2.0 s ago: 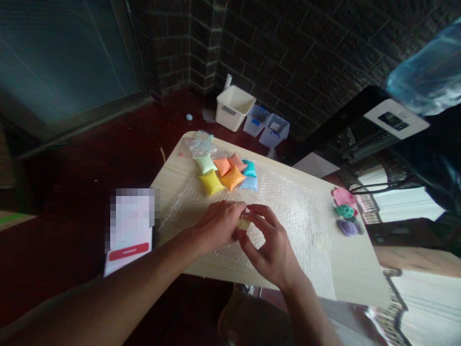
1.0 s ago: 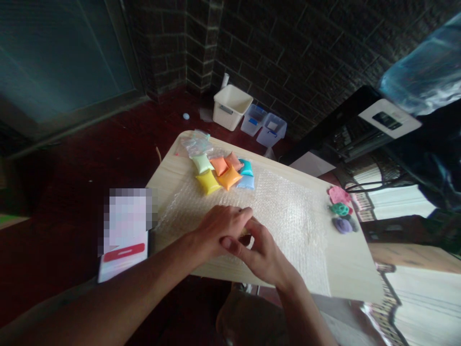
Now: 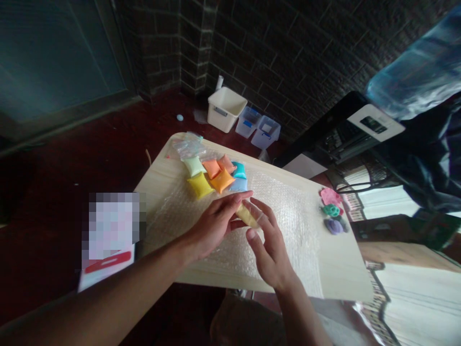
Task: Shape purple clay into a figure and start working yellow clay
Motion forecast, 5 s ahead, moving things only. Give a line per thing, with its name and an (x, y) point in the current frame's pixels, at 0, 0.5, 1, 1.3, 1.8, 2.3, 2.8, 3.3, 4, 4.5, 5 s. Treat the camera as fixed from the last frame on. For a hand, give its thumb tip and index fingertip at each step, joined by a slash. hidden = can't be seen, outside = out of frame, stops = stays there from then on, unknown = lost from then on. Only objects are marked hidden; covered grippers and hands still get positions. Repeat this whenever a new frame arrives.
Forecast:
pale yellow clay in clear plastic bag: (247, 215) (244, 212) (234, 207) (225, 210) (218, 212) (220, 209) (218, 209) (212, 204) (213, 199) (227, 215) (221, 204)
left hand: (245, 196)/(254, 194) (243, 196)/(243, 187) (232, 192)/(236, 183) (223, 183)/(222, 194) (219, 181)/(216, 190) (216, 173)/(213, 183) (214, 172)/(210, 184) (215, 177)/(220, 186) (214, 174)/(211, 190) (233, 184)/(220, 196) (221, 168)/(215, 187)
right hand: (248, 230)/(244, 202) (239, 227)/(244, 199) unknown

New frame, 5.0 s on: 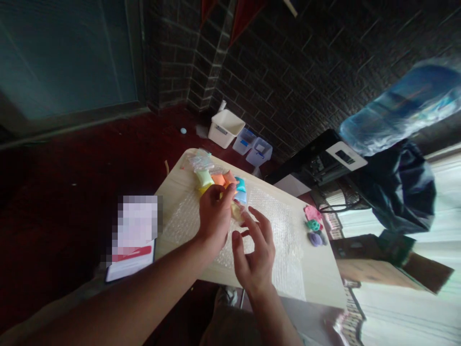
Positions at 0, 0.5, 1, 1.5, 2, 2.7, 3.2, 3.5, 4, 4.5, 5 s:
pale yellow clay in clear plastic bag: (235, 209) (228, 207) (220, 204) (230, 207) (226, 208) (226, 208) (224, 208) (224, 207) (222, 209) (218, 209) (219, 206)
left hand: (237, 182)/(230, 195) (230, 180)/(228, 195) (216, 183)/(220, 197) (224, 186)/(229, 199) (223, 186)/(228, 198) (226, 188)/(224, 199) (222, 188)/(222, 197) (222, 191)/(220, 195) (216, 192)/(213, 192) (214, 192)/(209, 191) (216, 190)/(217, 188)
right hand: (236, 235)/(240, 211) (222, 242)/(226, 207) (221, 231)/(218, 203) (240, 229)/(228, 207) (226, 232)/(221, 206) (221, 230)/(224, 202) (224, 226)/(224, 205) (225, 222)/(223, 205) (230, 223)/(224, 211) (220, 227)/(221, 211) (210, 235)/(214, 208)

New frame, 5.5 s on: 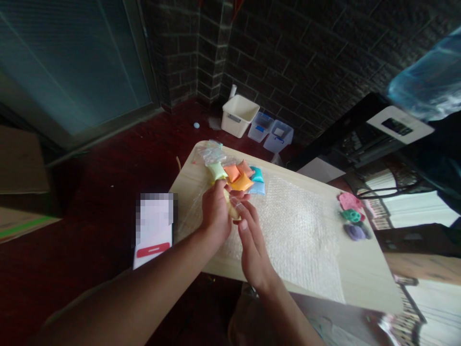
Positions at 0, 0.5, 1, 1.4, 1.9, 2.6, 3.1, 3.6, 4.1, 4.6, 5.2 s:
pale yellow clay in clear plastic bag: (230, 206) (227, 199) (235, 195) (236, 195) (231, 192) (231, 197) (228, 193) (234, 196) (241, 199) (246, 202) (239, 202)
left hand: (228, 180)/(229, 186) (227, 184)/(227, 188) (232, 177)/(237, 185) (234, 175)/(241, 186) (223, 170)/(230, 178) (223, 175)/(230, 179) (225, 179)/(227, 183) (230, 172)/(230, 186) (242, 176)/(240, 185) (251, 181)/(254, 188) (239, 175)/(242, 186)
right hand: (240, 223)/(232, 201) (225, 224)/(230, 194) (234, 220)/(235, 194) (236, 222)/(236, 194) (233, 227)/(236, 198) (242, 218)/(238, 202) (229, 224)/(231, 199) (228, 224)/(225, 199) (256, 206)/(238, 196) (253, 209)/(250, 206) (234, 221)/(239, 191)

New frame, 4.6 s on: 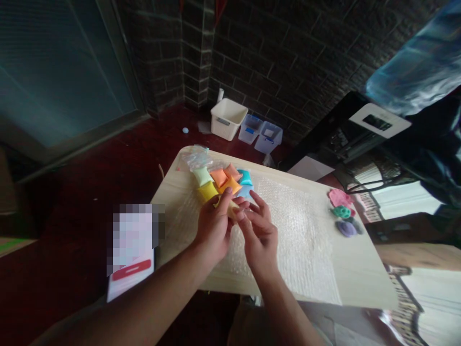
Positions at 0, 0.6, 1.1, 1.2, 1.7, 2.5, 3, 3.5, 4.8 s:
pale yellow clay in clear plastic bag: (231, 209) (224, 208) (225, 205) (224, 205) (224, 206) (219, 209) (223, 212) (219, 211) (213, 206)
left hand: (235, 185)/(239, 193) (222, 180)/(227, 191) (221, 180)/(230, 191) (221, 179)/(230, 191) (225, 182)/(232, 191) (215, 177)/(214, 192) (214, 171)/(214, 197) (203, 169)/(208, 194) (214, 194)/(216, 183)
right hand: (238, 215)/(235, 213) (219, 230)/(223, 197) (228, 216)/(222, 193) (221, 223)/(222, 193) (224, 219)/(222, 193) (216, 235)/(221, 205) (224, 233)/(228, 204) (229, 230)/(228, 212) (225, 226)/(220, 210)

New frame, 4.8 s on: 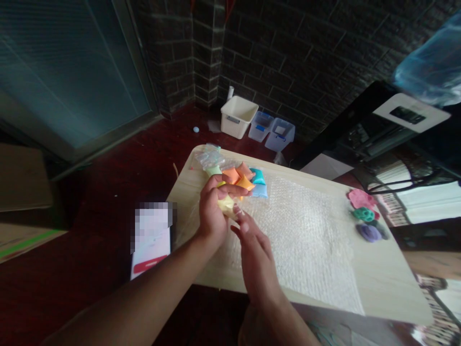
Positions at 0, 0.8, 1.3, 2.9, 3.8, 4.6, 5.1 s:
pale yellow clay in clear plastic bag: (228, 206) (248, 210) (250, 208) (249, 205) (247, 215) (253, 206) (267, 216)
left hand: (228, 193)/(230, 183) (243, 196)/(251, 206) (233, 187)/(243, 200) (247, 193)/(242, 194) unknown
right hand: (240, 226)/(234, 210) (257, 214)/(246, 212) (251, 223)/(239, 212) (261, 221)/(265, 214) (246, 224)/(247, 214) (259, 218)/(255, 210) (279, 217)/(271, 219)

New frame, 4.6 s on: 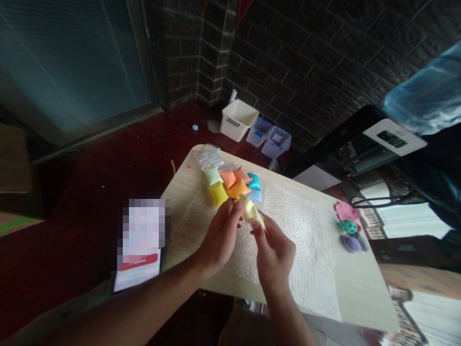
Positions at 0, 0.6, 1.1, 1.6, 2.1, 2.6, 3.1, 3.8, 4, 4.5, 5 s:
pale yellow clay in clear plastic bag: (249, 210) (261, 221) (254, 217) (252, 230) (254, 228) (251, 228) (251, 229) (246, 236) (260, 224) stops
left hand: (242, 201)/(245, 212) (254, 206)/(252, 211) (251, 211)/(246, 226) (253, 225)/(247, 236) (253, 219)/(243, 231) (264, 237)/(258, 220) (263, 223)/(251, 234) (252, 208)/(252, 216) (243, 206)/(247, 214) (252, 215)/(251, 207) (255, 221)/(252, 217)
right hand: (254, 223)/(251, 214) (272, 223)/(264, 224) (275, 219)/(274, 219) (261, 232)/(257, 235) (264, 227)/(263, 240) (268, 223)/(266, 234) (266, 223)/(267, 239) (264, 229)/(266, 251) (277, 222)/(276, 243) (279, 219)/(275, 235) (276, 219)/(276, 239)

